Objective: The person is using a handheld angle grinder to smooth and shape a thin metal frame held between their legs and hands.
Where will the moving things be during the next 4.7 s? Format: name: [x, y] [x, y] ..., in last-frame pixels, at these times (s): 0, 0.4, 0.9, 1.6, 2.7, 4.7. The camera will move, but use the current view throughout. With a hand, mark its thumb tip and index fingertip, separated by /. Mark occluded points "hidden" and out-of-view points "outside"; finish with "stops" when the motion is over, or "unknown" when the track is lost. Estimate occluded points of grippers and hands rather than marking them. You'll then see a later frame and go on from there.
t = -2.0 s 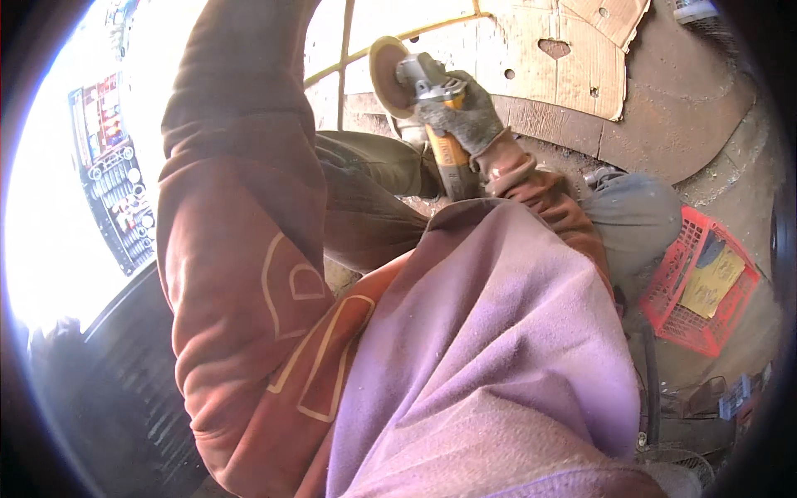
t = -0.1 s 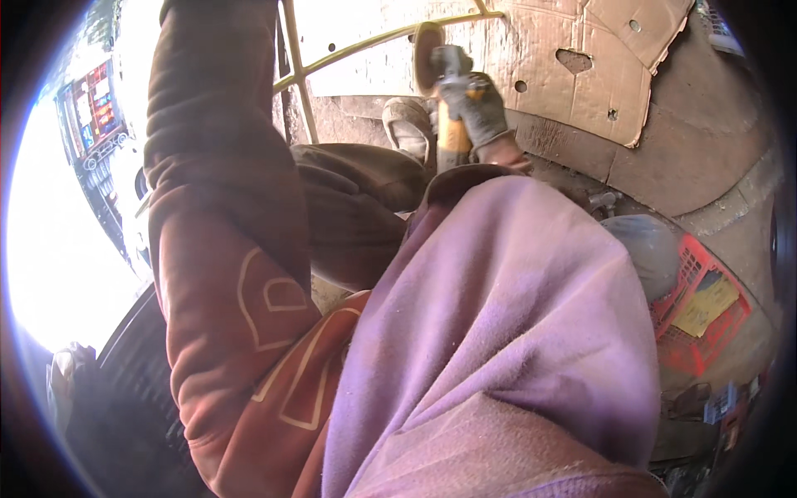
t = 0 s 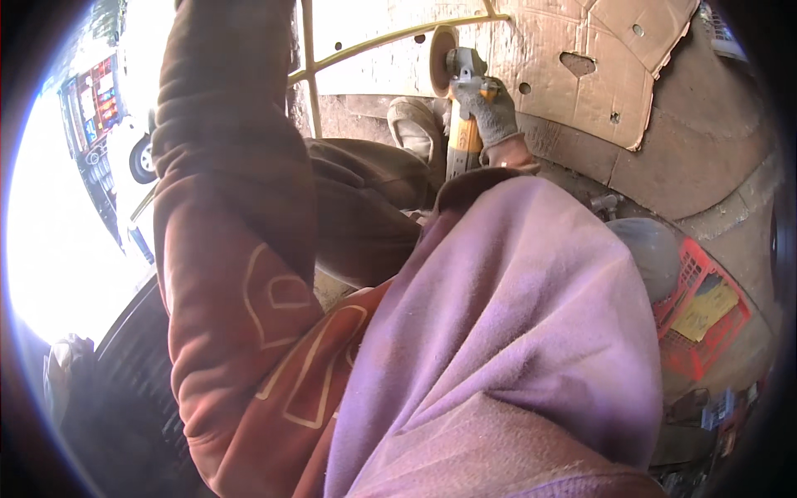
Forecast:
yellow angle grinder: [464, 112] [452, 108] [473, 106] [490, 96] [493, 93] [495, 130]
thin brass-colored metal frame: [310, 70] [338, 103] [335, 60] [348, 52] hidden [310, 53]
right hand: [455, 94]/[456, 87] [442, 97]/[452, 69] [456, 81]/[460, 80] [478, 60]/[482, 60] [483, 59]/[480, 57] [499, 115]/[496, 107]

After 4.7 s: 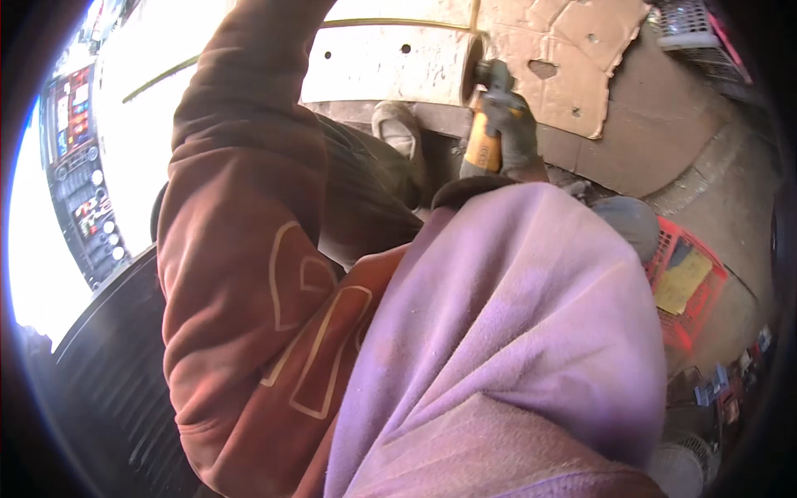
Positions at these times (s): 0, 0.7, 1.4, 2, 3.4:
yellow angle grinder: [487, 120] [643, 293] [539, 221] [497, 140] [549, 109]
thin brass-colored metal frame: [355, 21] hidden hidden [335, 157] [374, 138]
right hand: [492, 105]/[488, 101] [682, 312]/[692, 293] [506, 216]/[542, 165] [459, 168]/[483, 112] [501, 127]/[524, 74]

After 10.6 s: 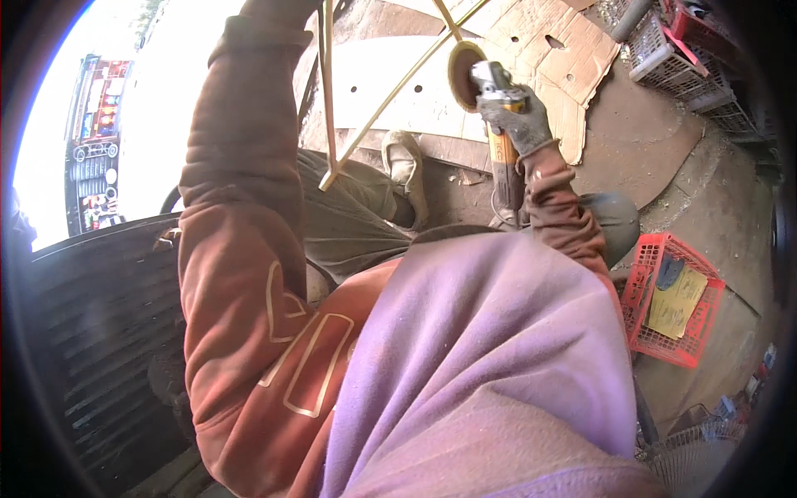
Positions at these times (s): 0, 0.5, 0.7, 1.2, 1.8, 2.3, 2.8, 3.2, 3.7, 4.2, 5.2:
yellow angle grinder: [498, 124] [511, 139] [504, 143] [482, 153] [436, 129] [450, 130] [457, 132] [449, 126] [458, 128] [452, 129] [446, 128]
thin brass-colored metal frame: [398, 87] [415, 28] [404, 32] [389, 47] [383, 53] [380, 53] [378, 52] [371, 54] [370, 55] [373, 53] [363, 55]
left hand: outside outside outside [238, 4]/[230, 17] [233, 15]/[227, 28] [227, 8]/[223, 14] [233, 9]/[231, 9] [229, 14]/[229, 11] [233, 15]/[236, 13] [230, 18]/[228, 18] [222, 15]/[228, 9]
right hand: [481, 105]/[491, 91] [535, 104]/[509, 108] [532, 107]/[503, 108] [478, 119]/[471, 121] [438, 99]/[438, 108] [453, 98]/[451, 105] [456, 99]/[455, 105] [445, 97]/[446, 105] [458, 95]/[455, 104] stops

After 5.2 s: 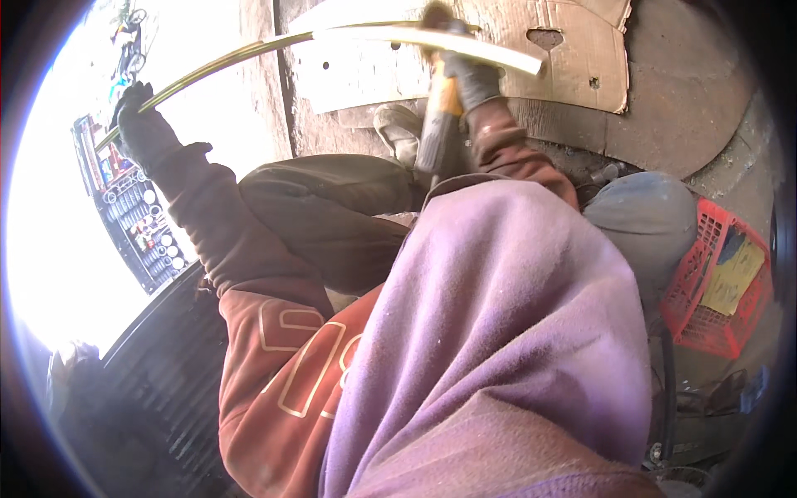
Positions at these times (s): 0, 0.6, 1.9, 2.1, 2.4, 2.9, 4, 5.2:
yellow angle grinder: [443, 92] [408, 89] [398, 113] [464, 92] [410, 110] [424, 106] [434, 106] [447, 100]
left hand: [131, 100]/[133, 89] [139, 104]/[136, 92] [124, 104]/[131, 93] [130, 99]/[137, 89] [123, 100]/[134, 86] [100, 114]/[111, 90] [110, 103]/[120, 100] [119, 84]/[140, 65]
right hand: [444, 54]/[445, 61] [406, 71]/[410, 74] [381, 74]/[386, 77] [449, 53]/[449, 61] [397, 70]/[403, 74] [407, 68]/[411, 74] [428, 66]/[426, 70] [443, 59]/[439, 66]

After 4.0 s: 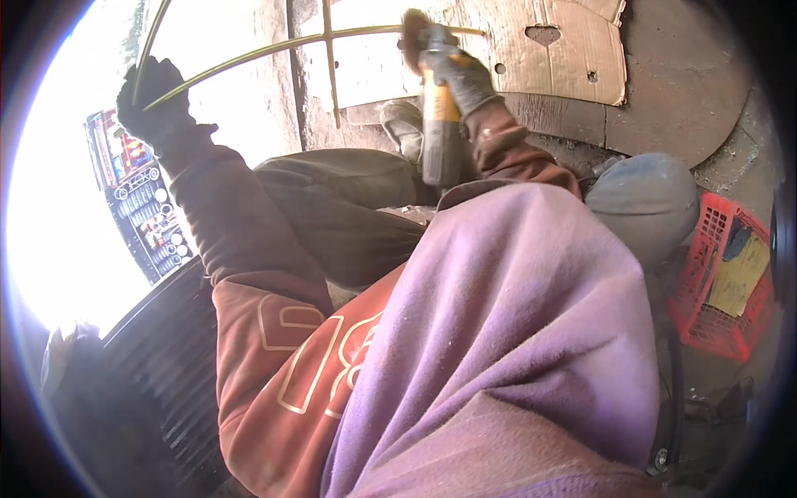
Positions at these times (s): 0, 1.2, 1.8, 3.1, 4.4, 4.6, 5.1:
yellow angle grinder: [438, 97] [452, 94] [423, 96] [426, 98] [442, 92] [428, 97] [459, 91]
thin brass-colored metal frame: [327, 36] [333, 22] [323, 32] [336, 24] [335, 24] [333, 22] [339, 12]
left hand: [131, 79]/[142, 78] [141, 64]/[162, 48] [160, 76]/[163, 81] [147, 90]/[146, 86] [145, 74]/[151, 65] [140, 76]/[147, 64] [153, 48]/[152, 46]
right hand: [432, 59]/[432, 64] [448, 54]/[445, 61] [402, 61]/[413, 63] [419, 58]/[423, 58] [431, 57]/[435, 61] [413, 57]/[419, 63] [458, 47]/[452, 53]

